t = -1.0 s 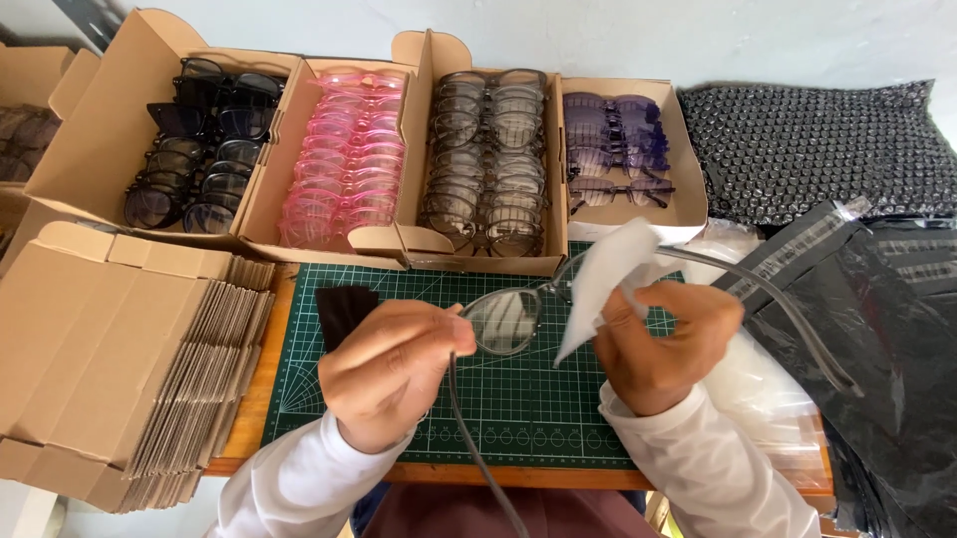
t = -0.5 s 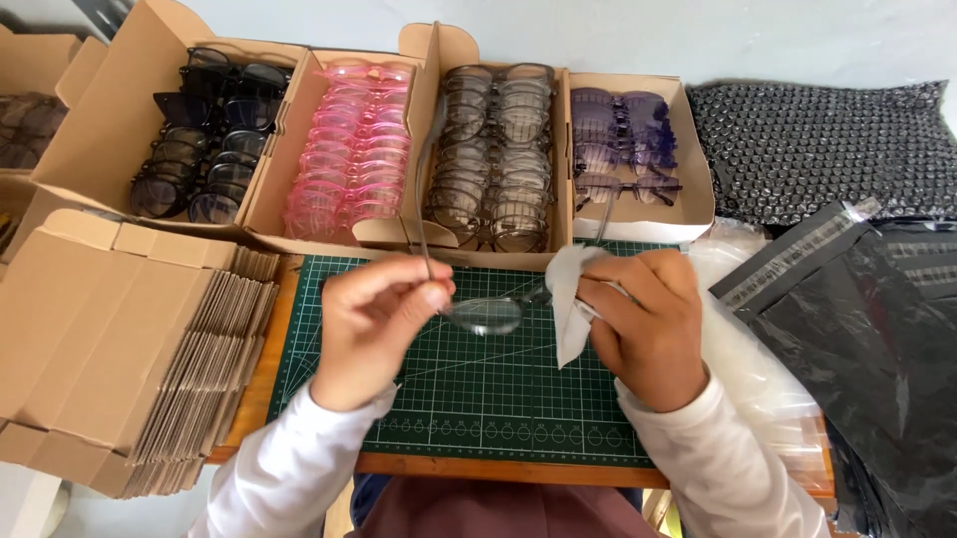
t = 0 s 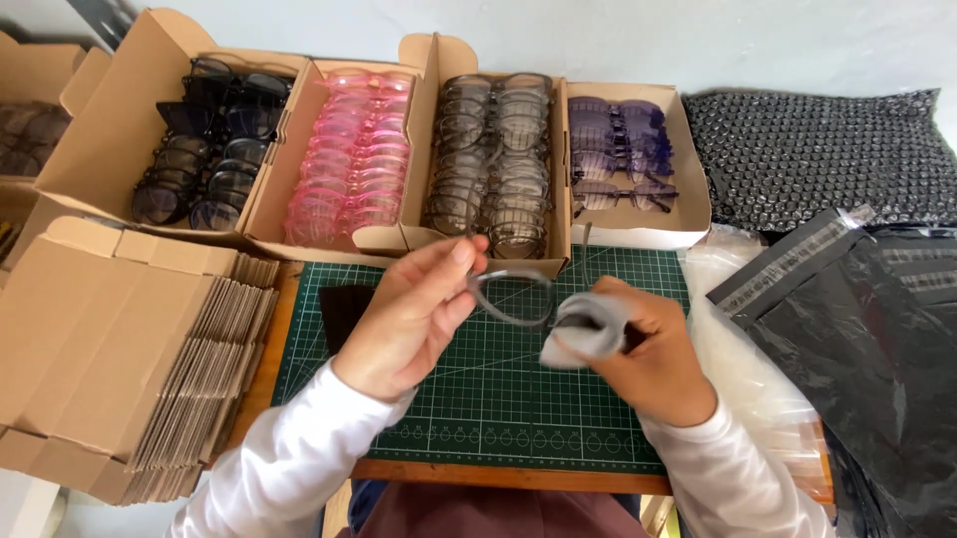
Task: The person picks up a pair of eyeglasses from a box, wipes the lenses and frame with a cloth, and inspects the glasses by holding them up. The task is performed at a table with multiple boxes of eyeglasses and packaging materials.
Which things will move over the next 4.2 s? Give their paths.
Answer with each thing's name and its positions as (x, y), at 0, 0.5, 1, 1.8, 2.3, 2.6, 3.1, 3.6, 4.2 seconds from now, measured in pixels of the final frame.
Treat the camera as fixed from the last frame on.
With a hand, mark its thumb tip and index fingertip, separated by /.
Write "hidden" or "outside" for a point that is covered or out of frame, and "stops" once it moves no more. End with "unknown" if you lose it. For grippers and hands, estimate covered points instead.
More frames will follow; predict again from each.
clear gray eyeglasses: (555, 312) (560, 313) (509, 290) (530, 289) (511, 270) (501, 255) (533, 244) (534, 276) (559, 297)
light gray cleaning cloth: (586, 329) (595, 331) (653, 285) (548, 338) (531, 338) (521, 321) stops
left hand: (466, 248)/(485, 244) (472, 255)/(488, 245) (390, 233)/(417, 225) (419, 262)/(436, 246) (443, 267)/(456, 271) (420, 261)/(430, 266) (441, 279)/(451, 268) (454, 262)/(454, 246) (450, 265)/(453, 205)
right hand: (554, 332)/(564, 344) (555, 348)/(562, 345) (616, 286)/(623, 292) (563, 291)/(553, 344) (538, 354)/(552, 332) (579, 310)/(605, 274) (635, 274)/(646, 272) (644, 259)/(648, 259) (636, 253)/(617, 222)

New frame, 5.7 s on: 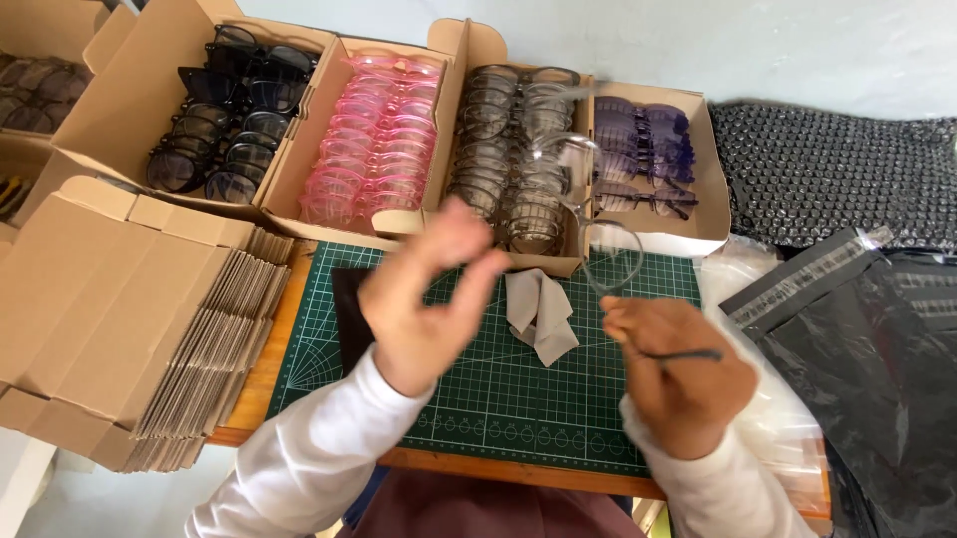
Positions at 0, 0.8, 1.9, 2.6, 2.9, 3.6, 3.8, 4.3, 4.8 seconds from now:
clear gray eyeglasses: (580, 214) (582, 232) (575, 309) (550, 294) (550, 285) (556, 307) (555, 311) (552, 325) (562, 318)
left hand: (511, 264)/(483, 235) (477, 244)/(492, 237) (481, 242)/(480, 198) (480, 253)/(483, 211) (477, 258)/(481, 230) (487, 293)/(487, 263) (481, 286)/(478, 249) (489, 296)/(491, 258) (526, 338)/(545, 315)
right hand: (603, 323)/(610, 328) (687, 291)/(685, 285) (655, 256)/(625, 230) (659, 282)/(654, 265) (654, 298)/(667, 278) (640, 303)/(604, 279) (538, 360)/(575, 281) (548, 325)/(546, 307) (541, 320)/(545, 320)

